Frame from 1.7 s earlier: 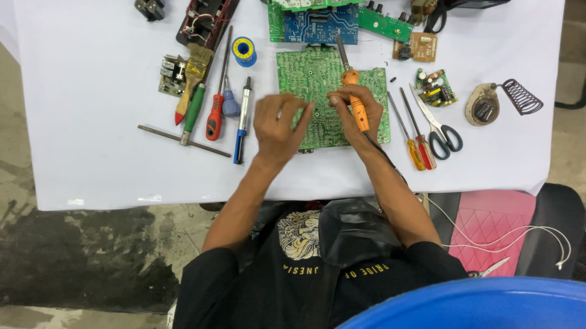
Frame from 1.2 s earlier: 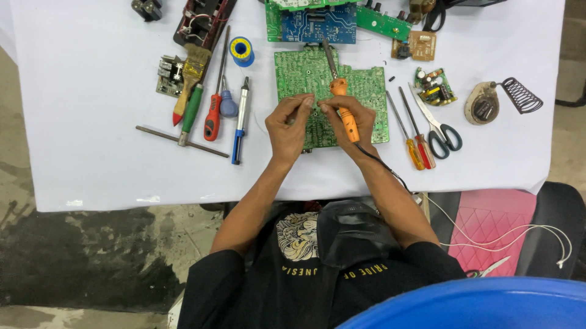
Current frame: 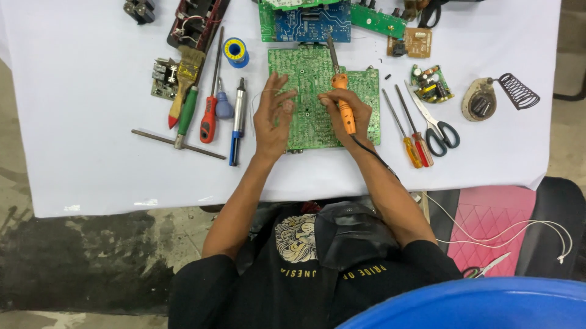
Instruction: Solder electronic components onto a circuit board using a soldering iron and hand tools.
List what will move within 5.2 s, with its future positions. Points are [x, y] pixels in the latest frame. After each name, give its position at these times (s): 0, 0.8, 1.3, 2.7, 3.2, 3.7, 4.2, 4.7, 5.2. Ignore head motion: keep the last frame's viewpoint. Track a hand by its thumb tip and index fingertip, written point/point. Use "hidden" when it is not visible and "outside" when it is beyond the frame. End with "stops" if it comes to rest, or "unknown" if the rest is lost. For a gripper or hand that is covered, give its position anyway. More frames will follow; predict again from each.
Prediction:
orange soldering iron: [341, 86] [340, 81] [338, 82] [318, 88] [322, 85] [343, 83] [356, 111] [351, 120] [351, 119]
left hand: [289, 105]/[274, 74] [318, 95]/[320, 94] [311, 94]/[311, 96] [303, 93]/[303, 96] [303, 92]/[302, 93] [304, 93]/[300, 96] [305, 97]/[299, 98] stops
right hand: [322, 99]/[325, 94] [326, 98]/[331, 88] [322, 98]/[326, 85] [310, 96]/[307, 93] [312, 96]/[312, 91] [332, 94]/[333, 85] [356, 117]/[357, 109] [351, 126]/[350, 117] [352, 125]/[352, 118]

